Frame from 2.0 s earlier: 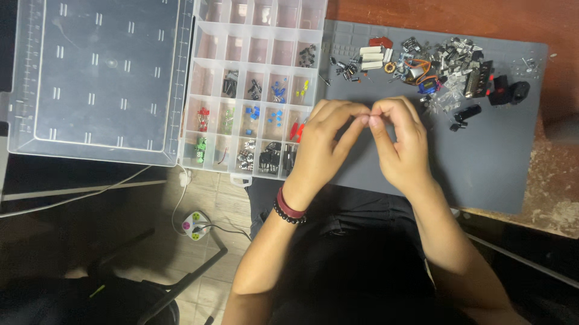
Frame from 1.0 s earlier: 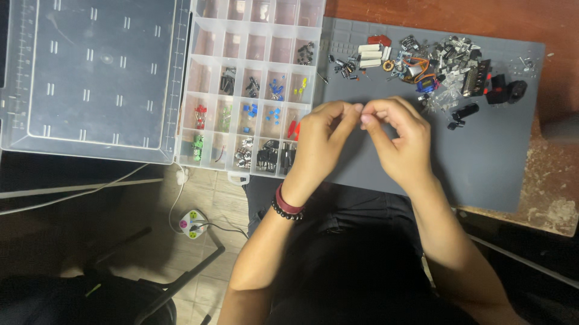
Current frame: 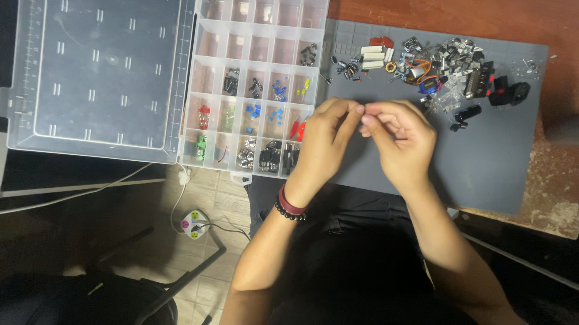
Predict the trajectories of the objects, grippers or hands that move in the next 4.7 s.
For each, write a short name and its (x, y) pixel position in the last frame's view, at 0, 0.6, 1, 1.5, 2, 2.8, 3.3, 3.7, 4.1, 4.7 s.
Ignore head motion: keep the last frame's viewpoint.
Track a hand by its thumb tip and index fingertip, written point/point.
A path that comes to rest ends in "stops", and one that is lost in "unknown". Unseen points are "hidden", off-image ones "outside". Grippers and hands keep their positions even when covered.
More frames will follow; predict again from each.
small black capacitor: (364, 109) (369, 111) (301, 100) hidden hidden hidden hidden hidden hidden hidden
small black capacitor: (327, 81) (327, 81) (327, 81) (327, 81) (328, 76) (358, 111) (363, 111) (364, 111) stops
left hand: (361, 108)/(362, 114) (365, 116)/(369, 106) (301, 103)/(301, 102) (254, 81)/(252, 81) (303, 133)/(304, 126) (357, 114)/(351, 112) (359, 118)/(360, 119) (366, 119)/(366, 104) (360, 118)/(359, 113) (360, 118)/(361, 106)
right hand: (366, 114)/(368, 106) (374, 109)/(364, 115) (373, 115)/(366, 130) (344, 94)/(344, 88) (331, 79)/(335, 80) (361, 111)/(361, 110) (363, 114)/(361, 107) (363, 116)/(366, 109) (364, 116)/(363, 107) (370, 113)/(369, 116)

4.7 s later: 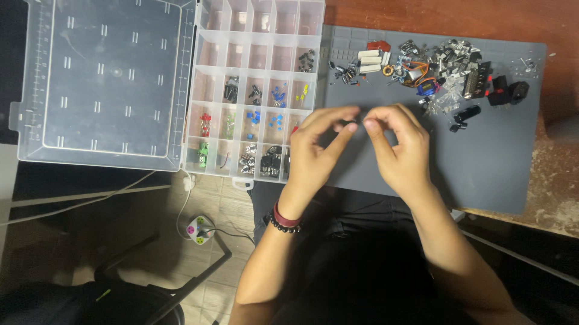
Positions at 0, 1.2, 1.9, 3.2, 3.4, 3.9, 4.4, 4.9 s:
small black capacitor: (361, 121) (356, 124) (359, 124) (340, 119) (281, 96) hidden hidden hidden
left hand: (357, 123)/(357, 111) (353, 118)/(356, 133) (359, 129)/(361, 115) (336, 122)/(336, 116) (279, 99)/(278, 96) (251, 93)/(243, 83) (281, 117)/(277, 112) (324, 124)/(322, 116)
right hand: (367, 117)/(366, 121) (359, 122)/(358, 119) (366, 118)/(364, 124) (366, 117)/(366, 144) (373, 114)/(372, 142) (370, 111)/(371, 127) (356, 86)/(359, 77) (361, 89)/(364, 84)

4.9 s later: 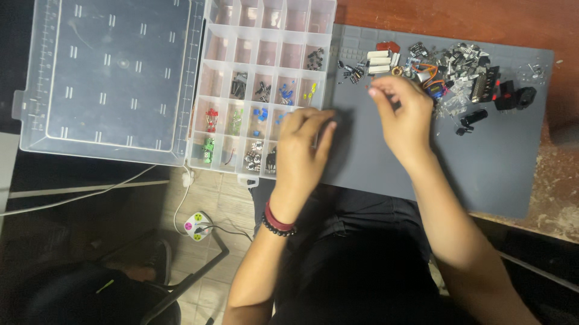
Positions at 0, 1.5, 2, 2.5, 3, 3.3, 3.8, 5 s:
small black capacitor: (372, 85) (375, 120) (368, 122) (376, 123) (376, 125) (372, 123) (370, 123) (375, 119)
left hand: (335, 124)/(333, 116) (369, 129)/(371, 117) (367, 126)/(365, 125) (373, 125)/(369, 119) (368, 125)/(368, 124) (363, 119)/(363, 121) (364, 122)/(363, 125) (372, 121)/(370, 118)
right hand: (371, 90)/(374, 85) (374, 122)/(362, 125) (368, 127)/(365, 117) (380, 120)/(375, 116) (382, 117)/(371, 126) (372, 124)/(372, 118) (373, 120)/(369, 125) (379, 120)/(374, 116)

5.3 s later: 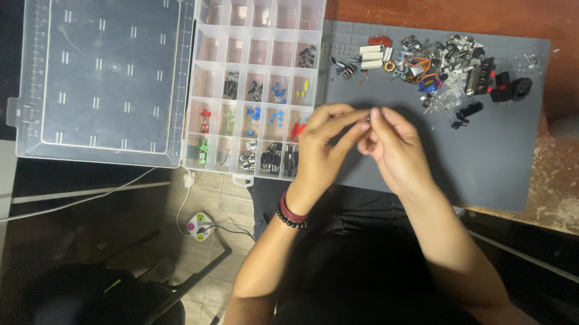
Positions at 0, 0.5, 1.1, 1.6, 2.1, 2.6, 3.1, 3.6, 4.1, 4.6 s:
small black capacitor: (369, 116) (358, 116) (362, 116) (358, 117) (356, 118) (357, 119) (359, 123) (263, 85) hidden hidden
small black capacitor: hidden hidden hidden hidden hidden hidden hidden hidden (342, 67) (356, 81)
left hand: (367, 126)/(368, 113) (355, 119)/(360, 113) (359, 123)/(357, 110) (355, 117)/(355, 116) (353, 123)/(350, 109) (353, 124)/(355, 116) (354, 126)/(357, 117) (259, 84)/(257, 84) (266, 109)/(264, 103) (311, 120)/(312, 115)
right hand: (374, 113)/(361, 117) (359, 120)/(365, 100) (366, 116)/(365, 111) (363, 119)/(364, 115) (363, 119)/(360, 115) (361, 123)/(361, 111) (366, 119)/(360, 127) (377, 97)/(376, 104) (352, 79)/(340, 69) (356, 83)/(358, 79)

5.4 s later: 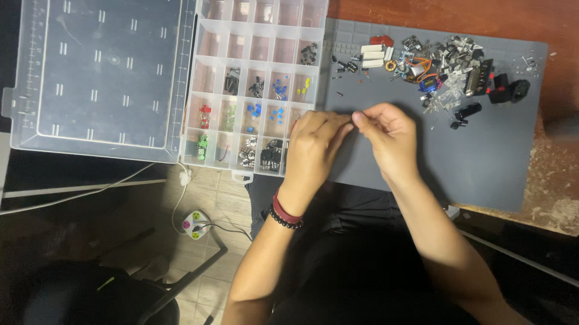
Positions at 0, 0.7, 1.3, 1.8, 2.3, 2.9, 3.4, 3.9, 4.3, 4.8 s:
small black capacitor: (353, 118) (358, 121) (363, 124) (364, 124) (373, 121) (374, 116) (373, 119) (375, 119) (379, 119) (372, 118)
left hand: (351, 126)/(350, 121) (355, 127)/(355, 124) (362, 132)/(359, 126) (354, 125)/(356, 125) (376, 128)/(368, 121) (374, 122)/(368, 114) (373, 125)/(371, 120) (372, 124)/(370, 118) (369, 128)/(375, 119) (369, 121)/(368, 117)
right hand: (355, 115)/(358, 116) (361, 125)/(362, 119) (369, 124)/(368, 119) (363, 129)/(366, 118) (374, 122)/(372, 121) (378, 116)/(379, 112) (376, 123)/(368, 111) (378, 124)/(368, 114) (376, 126)/(372, 121) (374, 119)/(373, 113)

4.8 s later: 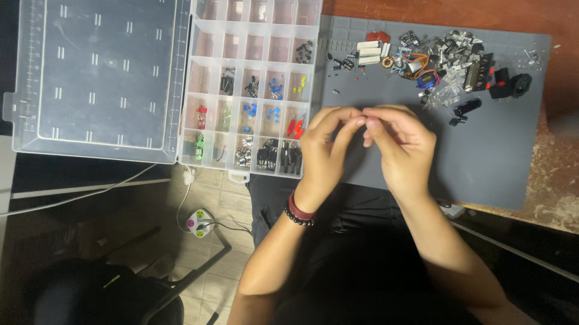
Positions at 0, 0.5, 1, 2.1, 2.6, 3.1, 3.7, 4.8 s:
small black capacitor: (365, 116) (363, 117) (350, 121) hidden hidden hidden hidden hidden
small black capacitor: (336, 91) (336, 91) (336, 91) (336, 91) (349, 93) (367, 112) (365, 112) (353, 112)
left hand: (362, 119)/(360, 115) (362, 122)/(361, 114) (346, 127)/(346, 115) (250, 85)/(242, 82) (344, 117)/(339, 94) (367, 126)/(363, 112) (361, 115)/(360, 113) (349, 114)/(349, 109)
right hand: (368, 118)/(366, 111) (372, 115)/(366, 112) (355, 117)/(347, 126) (338, 98)/(341, 86) (349, 98)/(352, 93) (369, 114)/(363, 115) (370, 112)/(370, 106) (358, 112)/(358, 106)

